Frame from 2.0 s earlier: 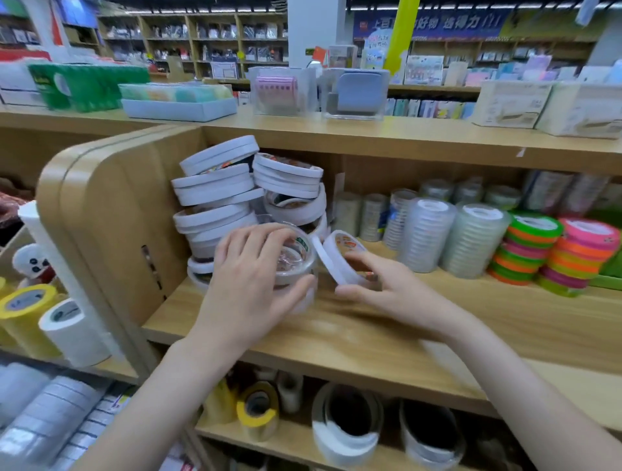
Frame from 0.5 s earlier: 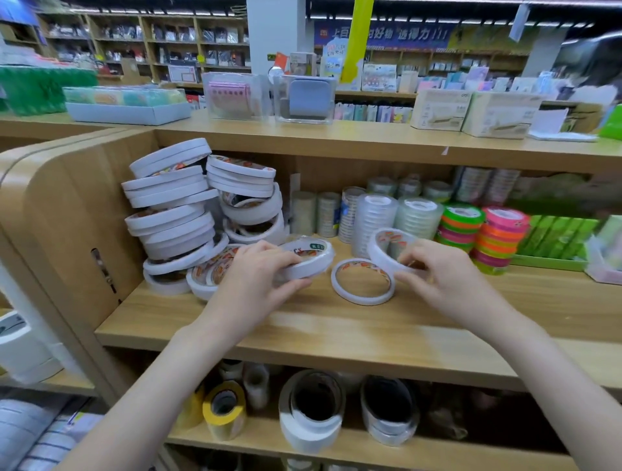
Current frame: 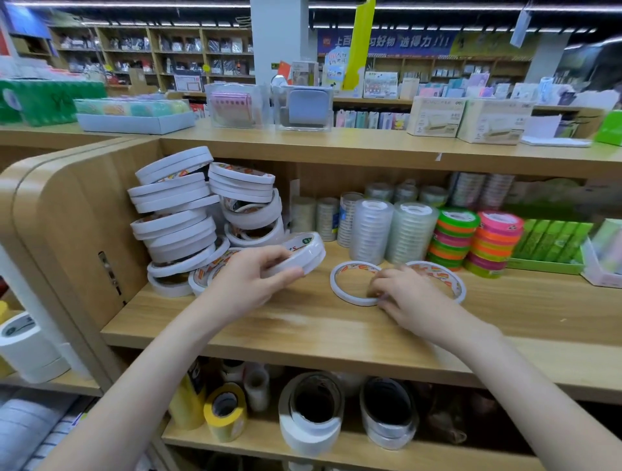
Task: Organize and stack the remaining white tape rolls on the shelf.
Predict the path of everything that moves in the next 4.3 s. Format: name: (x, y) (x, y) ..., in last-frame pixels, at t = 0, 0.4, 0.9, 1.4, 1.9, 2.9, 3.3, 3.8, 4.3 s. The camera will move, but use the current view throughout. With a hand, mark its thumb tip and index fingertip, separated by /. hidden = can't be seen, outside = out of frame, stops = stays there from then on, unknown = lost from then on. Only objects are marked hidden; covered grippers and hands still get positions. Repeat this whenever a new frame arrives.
plastic-wrapped white tape roll: (296, 255) (298, 254) (407, 247) (408, 278) (407, 276) (369, 279) stops
white tape roll: (437, 282) (404, 305) stops
thin white tape roll: (357, 283) (357, 283) (357, 283) (336, 289) (324, 276) hidden hidden hidden hidden
narrow white tape roll: hidden (300, 289) (302, 284) (336, 280) (323, 269) (219, 275) (230, 264) (309, 238) (276, 239)
left hand: (304, 269)/(305, 272) (309, 265)/(308, 262) (317, 307)/(314, 295) (338, 297)/(335, 290) (321, 282)/(324, 271) (228, 288)/(234, 281) (165, 275)/(179, 215) (184, 285)/(182, 222) (189, 276)/(176, 221)
right hand: (371, 293)/(361, 288) (330, 266)/(310, 225) (424, 265)/(419, 256) (417, 307)/(426, 304) (392, 263)/(390, 253) (249, 276)/(224, 258) (263, 250)/(239, 247) (333, 229)/(315, 224) (296, 259)/(297, 256)

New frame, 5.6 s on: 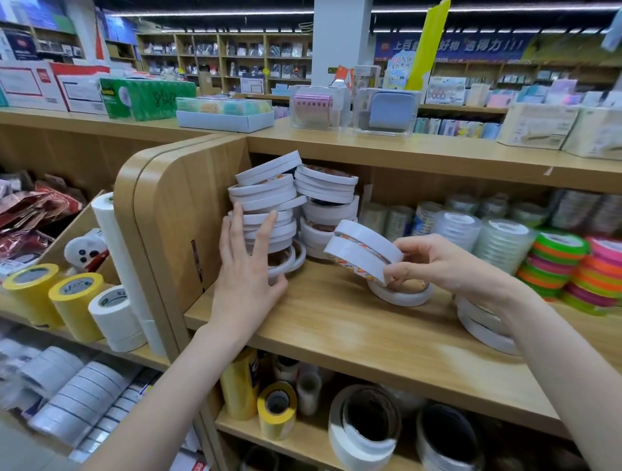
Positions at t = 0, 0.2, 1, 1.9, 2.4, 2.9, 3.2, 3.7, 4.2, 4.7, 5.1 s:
narrow white tape roll: (368, 242) (354, 255) (391, 266) (329, 269) (398, 254) (397, 262) stops
wide white tape roll: (356, 262) (343, 273) (330, 291) (329, 306) (396, 282) (345, 287) stops
white tape roll: (401, 290) (401, 290) (401, 290) (326, 288) (396, 270) (399, 279) (401, 284) stops
small bunch of white tape rolls: (265, 180) (265, 180) (265, 180) (265, 180) (265, 180) (265, 180) (265, 180) (254, 186) (274, 124) (397, 215) (406, 248)
left hand: (280, 273)/(273, 207) (280, 274)/(274, 209) (280, 276)/(273, 215) (283, 277)/(274, 217) (281, 276)/(275, 217) (282, 275)/(257, 208) (284, 271)/(246, 205) (280, 267)/(239, 208) stops
right hand: (381, 273)/(378, 274) (364, 286)/(369, 289) (404, 293)/(411, 288) (361, 295)/(347, 293) (414, 278)/(411, 268) (356, 297)/(355, 282) (298, 181)/(278, 156) (272, 203)/(267, 188) (300, 160)/(300, 153) (424, 252)/(418, 243) (407, 256)/(404, 228)

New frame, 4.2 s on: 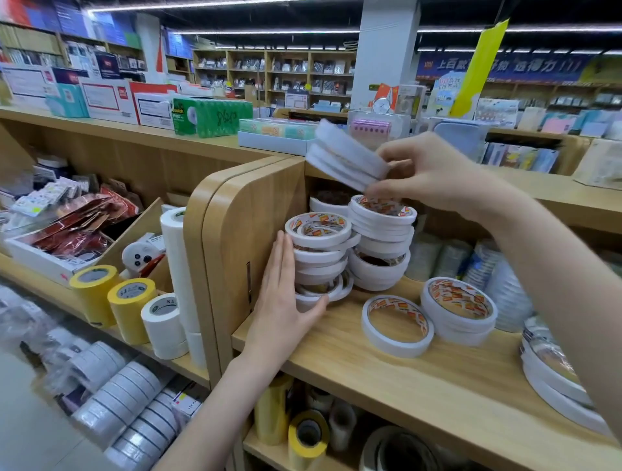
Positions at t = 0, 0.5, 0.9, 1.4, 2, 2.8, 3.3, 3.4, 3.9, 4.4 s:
small bunch of white tape rolls: (347, 158) (465, 258) (473, 295) stops
small bunch of thin white tape rolls: (382, 217) (382, 217) (382, 217) (380, 216) (470, 264) (476, 255) stops
wide white tape roll: (382, 243) (382, 243) (382, 243) (382, 243) (382, 243) (383, 234) (394, 232) (395, 233) (390, 272) (403, 313)
narrow white tape roll: (319, 229) (319, 229) (319, 229) (319, 229) (319, 229) (319, 229) (319, 229) (319, 229) (319, 229) (352, 235)
left hand: (328, 297)/(288, 233) (330, 296)/(290, 231) (331, 296)/(290, 230) (329, 296)/(314, 235) (328, 293)/(312, 234) (329, 294)/(305, 233) (328, 290)/(297, 230) (327, 288)/(297, 231) (321, 296)/(318, 239) (357, 274)/(368, 239)
right hand: (364, 192)/(364, 184) (488, 298)/(484, 289) (469, 301)/(465, 269) (391, 232)/(386, 226) (482, 307)/(482, 288) (396, 250)/(381, 227) (400, 241)/(393, 229) (406, 245)/(398, 234) (411, 290)/(406, 279) (421, 343)/(405, 323)

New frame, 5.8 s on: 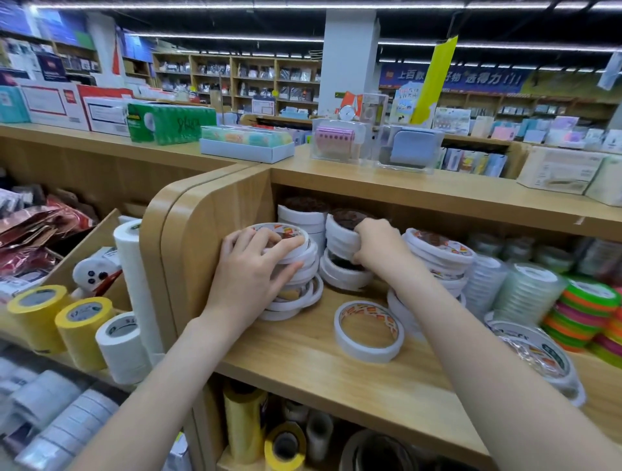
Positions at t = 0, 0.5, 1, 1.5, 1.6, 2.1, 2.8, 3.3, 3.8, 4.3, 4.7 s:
wide white tape roll: (348, 231) (349, 233) (348, 237) (350, 246) (348, 242) (353, 236) (352, 227) (353, 227) (348, 229) (346, 231) (347, 234)
left hand: (297, 256)/(295, 238) (295, 255)/(295, 237) (296, 254)/(296, 236) (297, 253)/(296, 235) (297, 253)/(296, 235) (297, 254)/(296, 234) (297, 254)/(297, 235) (297, 253)/(295, 235) (296, 255)/(296, 234) (295, 258)/(292, 231) (267, 286)/(241, 231)
right hand: (358, 253)/(354, 243) (363, 256)/(354, 242) (348, 267)/(352, 231) (351, 278)/(351, 245) (350, 272)/(351, 234) (360, 279)/(342, 238) (351, 264)/(332, 213) (365, 258)/(349, 219) (355, 241)/(358, 218) (364, 241)/(355, 216) (321, 248)/(301, 219)

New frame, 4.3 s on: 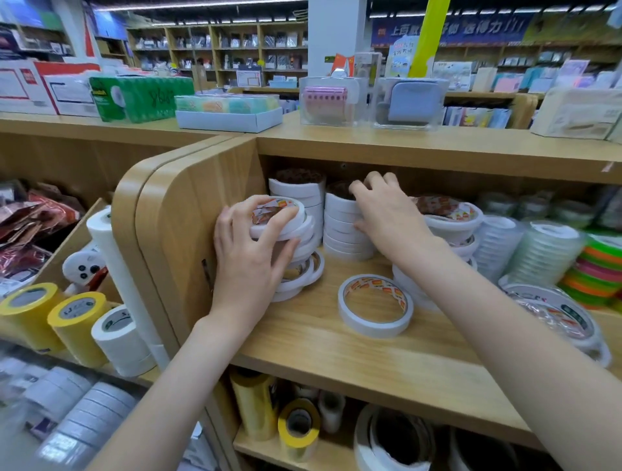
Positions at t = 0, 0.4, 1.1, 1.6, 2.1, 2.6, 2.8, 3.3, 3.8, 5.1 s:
narrow white tape roll: (275, 216) (268, 217) (355, 186) (351, 191) (332, 189) (277, 211) (278, 207) (294, 199) (358, 203) (387, 226)
bunch of white tape rolls: (300, 239) (300, 239) (300, 239) (300, 239) (300, 239) (300, 239) (263, 236) (271, 232) (342, 241) (379, 260)
left hand: (291, 234)/(286, 205) (264, 266)/(228, 210) (284, 270)/(277, 215) (282, 256)/(283, 212) (270, 262)/(246, 208) (268, 286)/(253, 231) (266, 287)/(256, 238) (264, 287)/(253, 242) (272, 286)/(258, 237) (307, 286)/(313, 262)
right hand: (365, 210)/(353, 184) (319, 221)/(294, 191) (361, 186)/(359, 181) (364, 192)/(357, 184) (352, 198)/(345, 183) (290, 230)/(290, 225) (292, 229)/(294, 230) (306, 247)/(320, 235) (368, 258)/(384, 247) (395, 292)/(405, 277)

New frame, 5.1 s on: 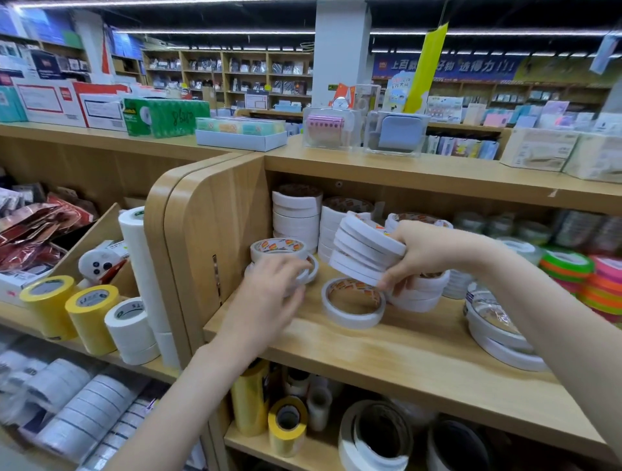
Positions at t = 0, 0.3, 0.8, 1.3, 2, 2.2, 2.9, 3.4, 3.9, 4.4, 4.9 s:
wide white tape roll: (354, 302) (346, 306) (282, 314) (322, 269) (344, 204) (345, 200) stops
narrow white tape roll: (372, 234) (382, 234) (339, 275) (341, 277) (345, 280) stops
bunch of white tape rolls: (363, 259) (372, 261) (341, 302) stops
wide white tape roll: (279, 251) (279, 251) (279, 251) (283, 250) (287, 250) (296, 251) (277, 250) (288, 191) (294, 187) stops
left hand: (302, 281)/(308, 262) (343, 325)/(337, 310) (278, 332)/(279, 322) (308, 290)/(308, 279) (279, 262)/(287, 234) (296, 237)/(294, 207) (254, 284)/(253, 250) (280, 239)/(264, 189) (292, 237)/(283, 190) (279, 252)/(273, 214) (281, 282)/(285, 261)
right hand: (376, 289)/(387, 278) (389, 291)/(398, 281) (355, 311)/(358, 303) (339, 272)/(322, 242) (359, 217)/(345, 202) (365, 226)/(344, 215) (297, 257)/(289, 253) (298, 212)/(295, 206) (320, 208)/(304, 188) (319, 219)/(306, 207) (340, 327)/(318, 278)

